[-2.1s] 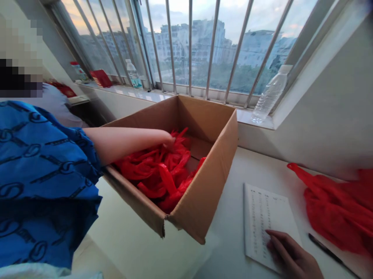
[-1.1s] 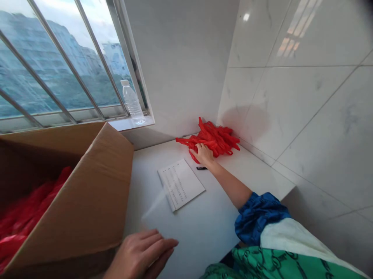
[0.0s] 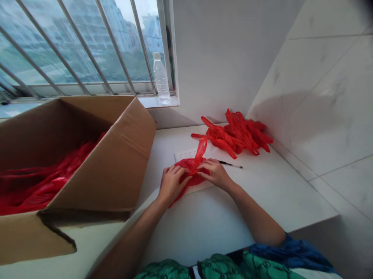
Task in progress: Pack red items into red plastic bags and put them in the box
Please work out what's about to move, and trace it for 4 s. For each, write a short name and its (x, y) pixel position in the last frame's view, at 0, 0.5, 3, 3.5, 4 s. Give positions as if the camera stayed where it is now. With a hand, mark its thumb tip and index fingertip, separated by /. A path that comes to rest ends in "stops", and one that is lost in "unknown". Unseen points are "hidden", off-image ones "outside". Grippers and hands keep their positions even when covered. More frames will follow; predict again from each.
red plastic bag of candies: (191, 170) (196, 170) (197, 178) stops
left hand: (191, 176)/(190, 174) (179, 169)/(177, 159) (177, 169)/(180, 168) (176, 166)/(180, 166) (179, 168)/(183, 166)
right hand: (198, 172)/(198, 171) (210, 163)/(209, 155) unknown

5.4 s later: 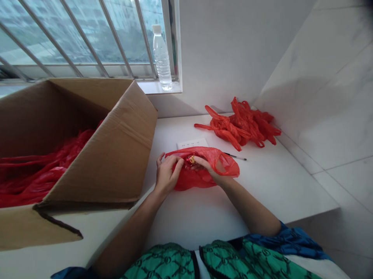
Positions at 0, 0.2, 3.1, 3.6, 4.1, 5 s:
red plastic bag of candies: (197, 170) (197, 168) (191, 165) (192, 165) (193, 165) (201, 167)
left hand: (181, 161)/(183, 165) (186, 163)/(185, 170) (180, 162)/(175, 151) (182, 161)/(185, 158) (178, 159)/(184, 157) (194, 175)/(193, 174)
right hand: (194, 157)/(191, 162) (195, 155)/(192, 163) (191, 166)/(196, 164) (193, 158)/(195, 163) (193, 162)/(198, 165) unknown

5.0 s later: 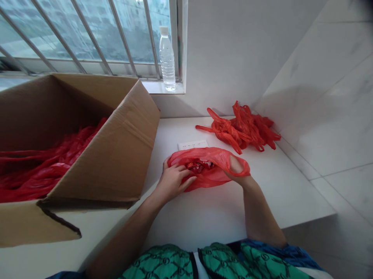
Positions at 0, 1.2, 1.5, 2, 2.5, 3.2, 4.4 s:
red plastic bag of candies: (203, 168) (200, 173) (196, 176) (214, 166) (215, 165) (218, 164) (213, 169)
left hand: (195, 176)/(195, 175) (185, 196)/(180, 200) (184, 191)/(179, 196) (192, 159)/(188, 153) (179, 182)/(182, 182) (182, 127)/(180, 107) (203, 150)/(202, 154)

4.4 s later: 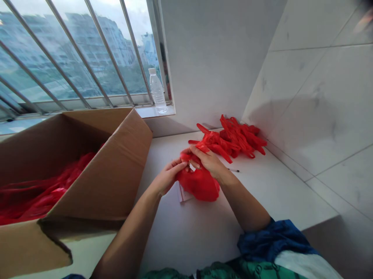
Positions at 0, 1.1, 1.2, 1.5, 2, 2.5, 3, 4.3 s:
red plastic bag of candies: (199, 181) (189, 180) (187, 180) (189, 187) (189, 189) (188, 189) (188, 189) (192, 188)
left hand: (189, 163)/(189, 168) (162, 158)/(162, 156) (159, 161)/(159, 158) (167, 180)/(163, 169) (185, 179)/(189, 171) (186, 182)/(187, 170) (187, 182)/(187, 170) (194, 187)/(191, 177)
right hand: (191, 147)/(180, 150) (219, 181)/(224, 186) (219, 182)/(222, 185) (222, 186)/(216, 173) (194, 179)/(185, 165) (192, 182)/(186, 169) (191, 182)/(186, 171) (198, 181)/(196, 181)

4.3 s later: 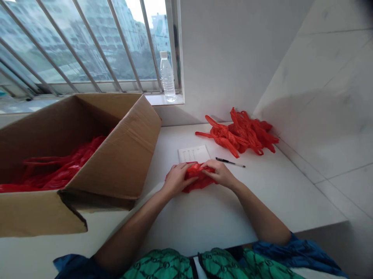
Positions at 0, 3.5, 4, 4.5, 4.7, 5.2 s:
red plastic bag of candies: (196, 177) (107, 163) hidden hidden hidden hidden
second red plastic bag of candies: (223, 136) (223, 136) (223, 136) (221, 130) (221, 132) (194, 147)
left hand: (198, 177)/(195, 167) (115, 151)/(114, 142) unknown
right hand: (202, 171)/(200, 171) (202, 181)/(204, 180) (199, 169)/(198, 170) (215, 140)/(217, 136) (217, 140)/(220, 137) (207, 139)/(205, 137)

